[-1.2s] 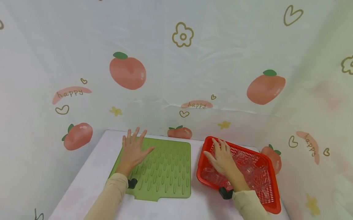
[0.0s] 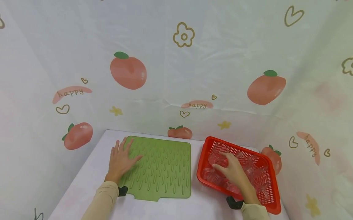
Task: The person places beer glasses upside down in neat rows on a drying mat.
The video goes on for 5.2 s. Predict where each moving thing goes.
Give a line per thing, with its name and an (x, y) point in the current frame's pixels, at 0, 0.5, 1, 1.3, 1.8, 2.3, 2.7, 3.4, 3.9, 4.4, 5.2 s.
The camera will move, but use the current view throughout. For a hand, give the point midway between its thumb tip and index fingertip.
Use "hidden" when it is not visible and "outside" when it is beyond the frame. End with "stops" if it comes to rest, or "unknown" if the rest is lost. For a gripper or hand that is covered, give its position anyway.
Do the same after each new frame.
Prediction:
clear glass beer mug: (213, 175) (213, 175) (213, 175) (214, 173) (214, 172) (214, 173) (215, 172) (217, 168) (217, 163) (216, 160) (206, 155)
left hand: (135, 148) (131, 150) (130, 154) (130, 157) (130, 160) (130, 163) stops
right hand: (215, 160) (214, 166) (214, 169) (214, 170) (214, 170) (214, 170) (214, 169) (217, 164) (219, 159) (218, 153) (208, 150)

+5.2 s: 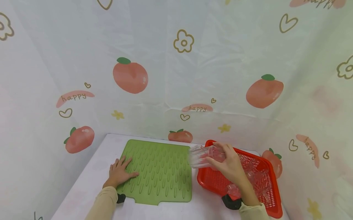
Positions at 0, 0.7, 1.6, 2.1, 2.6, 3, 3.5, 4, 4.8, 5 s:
clear glass beer mug: (206, 156) (191, 153) (175, 153) (169, 155) (165, 157) (163, 158) (161, 157) (155, 160) stops
left hand: (132, 167) (132, 167) (132, 167) (132, 167) (131, 162) (132, 153) (140, 150) (144, 152) (146, 156) (147, 159)
right hand: (208, 152) (197, 150) (183, 150) (176, 152) (171, 155) (169, 155) (167, 155) (162, 158) stops

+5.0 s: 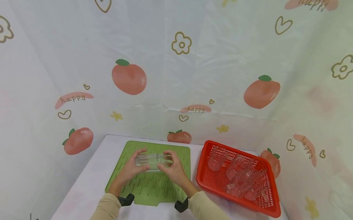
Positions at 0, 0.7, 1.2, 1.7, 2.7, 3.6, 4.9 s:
clear glass beer mug: (152, 162) (152, 163) (148, 160) (143, 153) (137, 150) (136, 146) (138, 144)
left hand: (146, 160) (146, 162) (142, 160) (138, 154) (134, 147) (135, 142) (137, 139)
right hand: (159, 160) (160, 160) (163, 160) (170, 157) (184, 157) (194, 156) (198, 157)

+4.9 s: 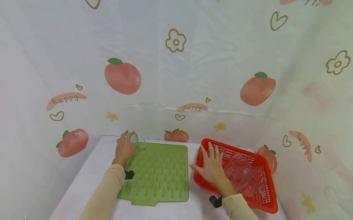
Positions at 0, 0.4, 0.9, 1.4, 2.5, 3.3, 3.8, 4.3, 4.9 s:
left hand: (133, 139) (132, 138) (130, 137) (127, 141) (125, 160) (126, 165) stops
right hand: (195, 156) (195, 156) (195, 155) (198, 153) (204, 147) (208, 146) (208, 148) (207, 150) (210, 151)

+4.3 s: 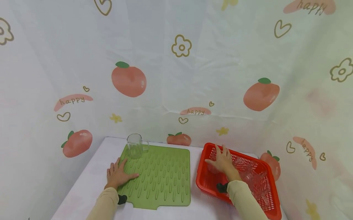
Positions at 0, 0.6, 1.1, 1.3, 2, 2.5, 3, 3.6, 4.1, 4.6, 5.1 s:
clear glass beer mug: (216, 163) (216, 163) (216, 162) (216, 162) (216, 160) (215, 156) (214, 153) (213, 148) (209, 145) (201, 145) (196, 144)
right hand: (210, 154) (213, 155) (213, 156) (213, 156) (214, 153) (213, 149) (214, 147) (213, 144) (210, 143) (207, 142) (202, 141)

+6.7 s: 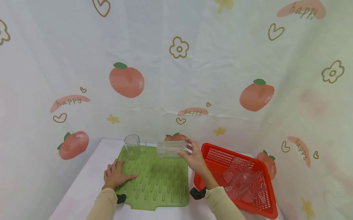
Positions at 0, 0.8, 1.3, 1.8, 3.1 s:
clear glass beer mug: (173, 149) (166, 154) (165, 156) (165, 156) (158, 156)
left hand: (126, 169) (122, 166) (122, 159) (128, 152) (148, 148)
right hand: (179, 146) (171, 151) (171, 153) (171, 154) (165, 155)

